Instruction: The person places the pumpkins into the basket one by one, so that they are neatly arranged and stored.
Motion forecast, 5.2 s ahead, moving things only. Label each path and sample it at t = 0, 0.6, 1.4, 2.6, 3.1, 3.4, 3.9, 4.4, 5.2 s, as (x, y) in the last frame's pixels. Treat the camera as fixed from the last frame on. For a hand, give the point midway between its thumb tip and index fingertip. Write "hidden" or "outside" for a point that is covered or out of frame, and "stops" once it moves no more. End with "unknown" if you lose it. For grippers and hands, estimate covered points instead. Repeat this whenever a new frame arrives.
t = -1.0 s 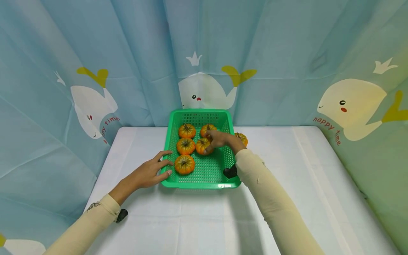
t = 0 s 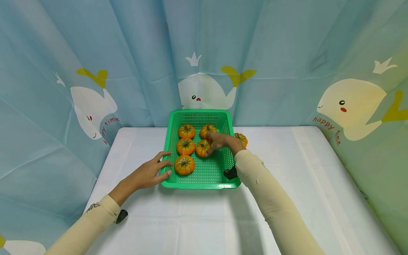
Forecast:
small orange pumpkin: (240, 140) (240, 140) (240, 140) (240, 140) (240, 142) (240, 142) (241, 141) (244, 132) (244, 126)
right hand: (213, 146) (212, 142) (222, 124) (250, 136) (246, 141) (246, 140) (249, 139) (252, 131) (252, 125)

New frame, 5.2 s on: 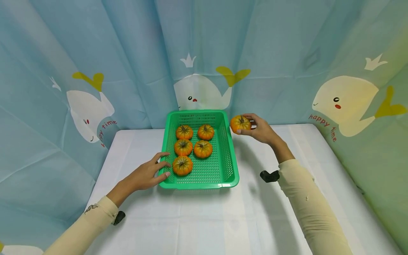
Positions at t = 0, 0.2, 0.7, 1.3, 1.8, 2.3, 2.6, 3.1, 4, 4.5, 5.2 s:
small orange pumpkin: (203, 149) (203, 149) (203, 149) (203, 149) (203, 149) (203, 149) (203, 149) (203, 149) (203, 149) (203, 149) (202, 158)
small orange pumpkin: (240, 125) (240, 125) (234, 126) (224, 125) (215, 127) (210, 128) (208, 129) (206, 130) (205, 133) (205, 133) (205, 140)
right hand: (248, 124) (247, 124) (241, 124) (231, 122) (223, 125) (218, 125) (216, 127) (214, 129) (213, 132) (213, 132) (212, 138)

